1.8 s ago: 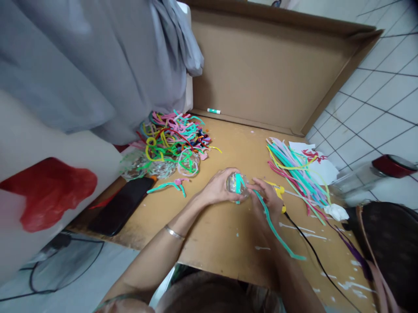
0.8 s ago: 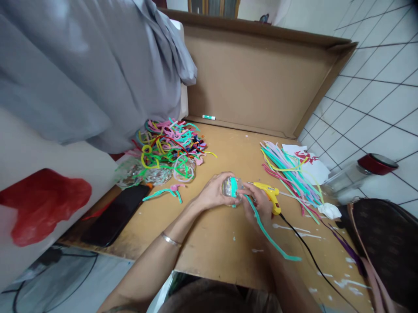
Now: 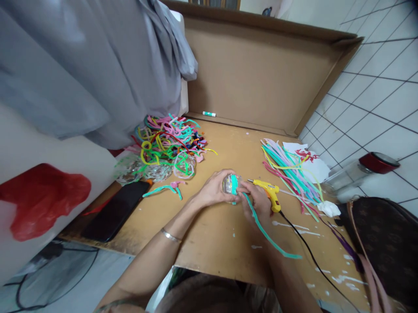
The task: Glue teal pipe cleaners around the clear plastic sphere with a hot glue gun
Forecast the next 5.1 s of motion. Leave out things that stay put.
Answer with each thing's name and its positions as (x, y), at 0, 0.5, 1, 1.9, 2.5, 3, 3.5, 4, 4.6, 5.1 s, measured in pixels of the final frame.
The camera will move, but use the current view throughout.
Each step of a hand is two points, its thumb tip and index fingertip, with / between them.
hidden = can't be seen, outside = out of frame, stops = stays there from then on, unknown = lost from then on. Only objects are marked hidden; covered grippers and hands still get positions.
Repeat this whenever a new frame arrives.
long teal pipe cleaner: (261, 227) (256, 234) (254, 241) (254, 242) (254, 242) (253, 240) stops
right hand: (230, 194)/(228, 187) (230, 196)/(222, 192) stops

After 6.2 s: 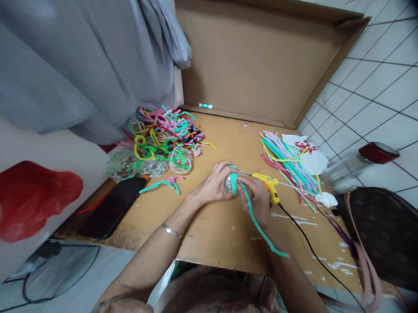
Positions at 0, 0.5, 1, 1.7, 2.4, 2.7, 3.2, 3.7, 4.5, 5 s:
long teal pipe cleaner: (254, 219) (252, 218) (253, 218) (253, 219) (263, 219) (261, 219) (258, 218) (261, 216) (255, 225) (256, 221)
left hand: (225, 196)/(228, 174) (226, 197)/(228, 173) (227, 197)/(228, 173) (226, 195)/(228, 173) (227, 197)/(228, 174) (226, 197)/(227, 174) (227, 197)/(228, 173) (228, 197)/(228, 174) (221, 188)/(226, 175) (227, 190)/(228, 175)

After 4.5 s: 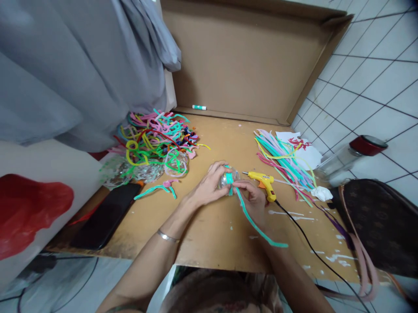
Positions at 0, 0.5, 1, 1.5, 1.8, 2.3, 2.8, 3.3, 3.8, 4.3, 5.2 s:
long teal pipe cleaner: (252, 223) (254, 219) (247, 221) (240, 211) (262, 216) (268, 204) (258, 196) (259, 196) (258, 197) (259, 198) (260, 202)
right hand: (225, 190)/(221, 187) (226, 189)/(224, 185) (225, 190)/(221, 187) (227, 193)/(221, 186) (229, 188)/(220, 186) (230, 184)/(221, 190) (240, 181)/(240, 173) (243, 185)/(250, 178) (220, 187)/(220, 173) (223, 179)/(220, 179) (222, 179)/(217, 180)

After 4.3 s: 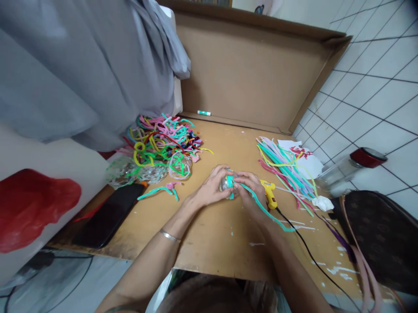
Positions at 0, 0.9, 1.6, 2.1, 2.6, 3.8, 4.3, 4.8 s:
long teal pipe cleaner: (261, 205) (261, 209) (259, 206) (260, 206) (262, 205) (258, 204) (245, 208) (251, 208)
yellow hot glue gun: (268, 188) (268, 188) (268, 188) (268, 188) (268, 188) (268, 188) (268, 188) (254, 181)
left hand: (222, 191)/(224, 177) (222, 190)/(223, 175) (222, 191)/(223, 177) (224, 202)/(224, 178) (226, 203)/(225, 177) (223, 202)/(226, 176) stops
right hand: (226, 184)/(222, 184) (224, 184)/(219, 185) (224, 184)/(219, 185) (224, 184)/(219, 185) (225, 182)/(221, 183) (228, 180)/(227, 183) (228, 180)/(227, 183) (241, 184)/(241, 177)

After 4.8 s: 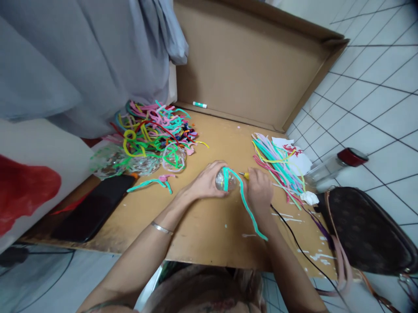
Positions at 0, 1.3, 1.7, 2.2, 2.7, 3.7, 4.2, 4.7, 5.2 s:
yellow hot glue gun: (250, 177) (259, 175) (259, 175) (259, 175) (259, 175) (259, 176) (259, 176) (260, 176) (262, 174)
right hand: (236, 179)/(237, 172) (245, 183)/(252, 189) (246, 184)/(252, 190) (247, 184)/(255, 193) (247, 184)/(254, 193) (248, 186)/(253, 192) (249, 186)/(253, 192) (248, 186)/(256, 195) (251, 183)/(256, 192)

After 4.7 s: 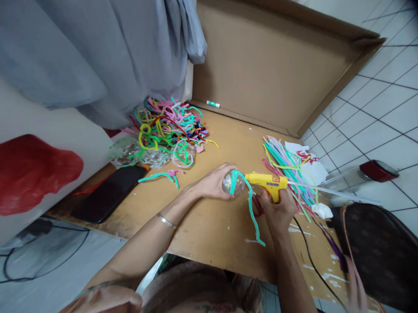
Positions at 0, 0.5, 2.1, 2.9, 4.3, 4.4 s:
long teal pipe cleaner: (251, 204) (252, 205) (251, 216) (251, 213) (262, 195) (261, 202)
yellow hot glue gun: (269, 182) (272, 181) (267, 190) stops
right hand: (256, 191)/(263, 201) (258, 188)/(264, 198) (227, 192)/(229, 187) (226, 190)/(227, 188) (226, 189)/(226, 185) (227, 193)/(224, 187)

